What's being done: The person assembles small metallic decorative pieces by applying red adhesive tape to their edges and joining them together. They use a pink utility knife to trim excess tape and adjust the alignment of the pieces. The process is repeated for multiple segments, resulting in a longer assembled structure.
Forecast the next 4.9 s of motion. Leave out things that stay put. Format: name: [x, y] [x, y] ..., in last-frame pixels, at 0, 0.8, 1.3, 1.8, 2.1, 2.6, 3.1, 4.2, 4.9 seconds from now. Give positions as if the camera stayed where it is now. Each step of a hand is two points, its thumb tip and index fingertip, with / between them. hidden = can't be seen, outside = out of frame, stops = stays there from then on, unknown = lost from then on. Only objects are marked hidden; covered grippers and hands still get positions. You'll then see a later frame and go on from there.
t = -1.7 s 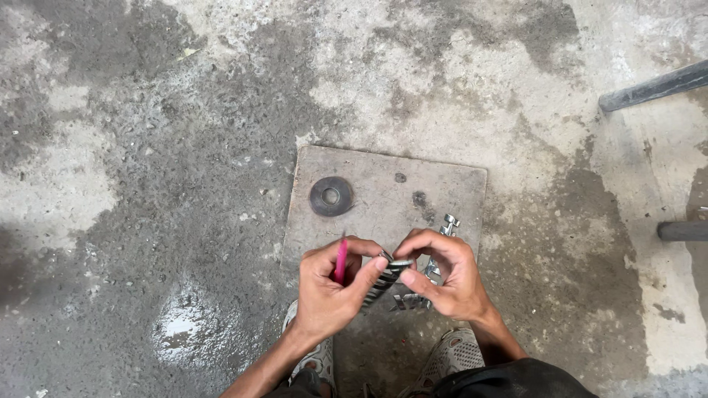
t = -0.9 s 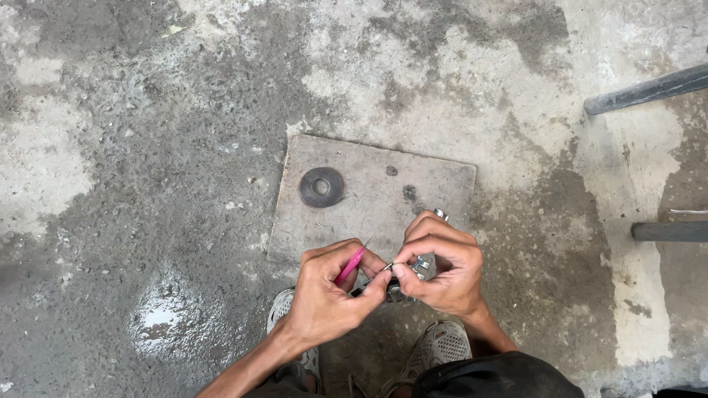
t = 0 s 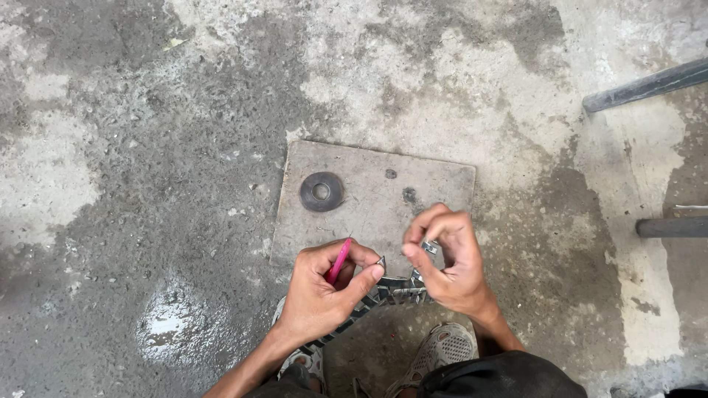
pink utility knife: [340, 262] [338, 246] [336, 247] [343, 247] [344, 244] [345, 244] [346, 244] [340, 238] [322, 242]
long chrome emblem with red tape backing: [360, 306] [371, 287] [376, 280] [376, 279] [374, 281] [374, 280] [373, 279] [364, 283] [376, 283]
left hand: [376, 271]/[375, 271] [375, 246]/[375, 241] [335, 247]/[331, 246] [342, 253]/[338, 248] [341, 251]/[338, 246] [342, 252]/[340, 247] [342, 251]/[340, 247] [367, 237]/[363, 245] [349, 240]/[355, 250]
right hand: [414, 248]/[421, 248] [381, 258]/[379, 242] [356, 237]/[366, 225] [359, 239]/[373, 222] [361, 243]/[376, 241] [360, 243]/[373, 241] [359, 241]/[371, 241] [386, 211]/[386, 214] [399, 314]/[386, 285]

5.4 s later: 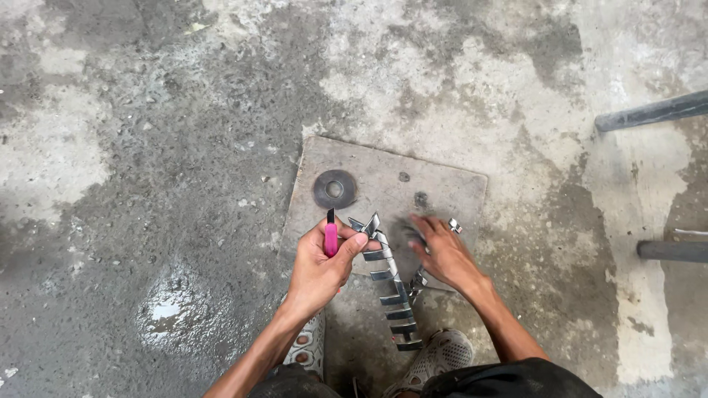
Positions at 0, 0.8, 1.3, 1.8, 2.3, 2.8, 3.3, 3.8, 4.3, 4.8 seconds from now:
pink utility knife: [331, 239] [362, 261] [360, 271] [362, 275] [365, 274] [366, 275] [365, 268] [362, 270] [364, 269] [354, 265]
long chrome emblem with red tape backing: [393, 285] [424, 309] [412, 320] [411, 324] [410, 325] [411, 326] [404, 321] [418, 324] [415, 327] [462, 324]
chrome lettering emblem: [418, 274] [451, 232] stops
left hand: [361, 236]/[354, 240] [365, 264]/[377, 247] [368, 274]/[379, 261] [366, 276]/[376, 264] [366, 276]/[376, 264] [366, 276]/[378, 265] [364, 271]/[372, 262] [359, 269]/[370, 259] [360, 270]/[370, 260] [386, 276]/[388, 240]
right hand: [412, 236]/[409, 214] [414, 240]/[400, 243] [411, 262]/[396, 257] [409, 264]/[393, 261] [408, 266]/[393, 261] [409, 267]/[393, 262] [403, 263]/[390, 265] [405, 262]/[389, 275] [402, 268]/[387, 276] [447, 252]/[431, 264]

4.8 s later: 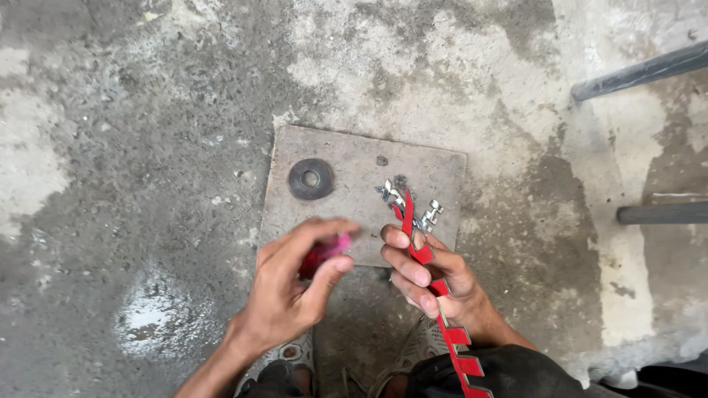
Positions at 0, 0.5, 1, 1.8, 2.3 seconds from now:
pink utility knife: [323, 254] [331, 182] [352, 198] [340, 233] [327, 259]
long chrome emblem with red tape backing: [440, 304] [455, 262] [477, 170] [551, 185] [541, 186]
left hand: [358, 263]/[358, 225] [372, 176]/[377, 186] [381, 192]/[382, 204] [403, 228]/[416, 199] [402, 257]/[416, 233]
right hand: [421, 233]/[406, 246] [391, 226]/[374, 225] [403, 205]/[409, 187] [444, 203]/[446, 188] [430, 236]/[430, 189]

